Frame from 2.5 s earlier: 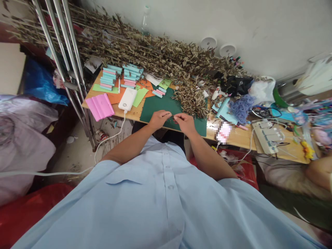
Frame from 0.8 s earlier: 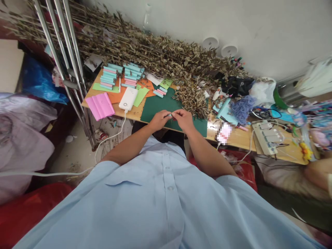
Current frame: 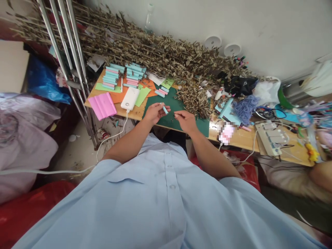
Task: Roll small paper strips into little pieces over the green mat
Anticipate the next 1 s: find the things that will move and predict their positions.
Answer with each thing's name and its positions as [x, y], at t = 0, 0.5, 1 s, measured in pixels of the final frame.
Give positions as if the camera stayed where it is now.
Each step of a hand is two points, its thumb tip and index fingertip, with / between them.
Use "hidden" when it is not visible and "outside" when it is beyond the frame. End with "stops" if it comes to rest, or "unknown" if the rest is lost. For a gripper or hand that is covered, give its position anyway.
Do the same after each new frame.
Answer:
left hand: [166, 102]/[165, 106] [170, 110]/[169, 108] [170, 114]/[171, 113]

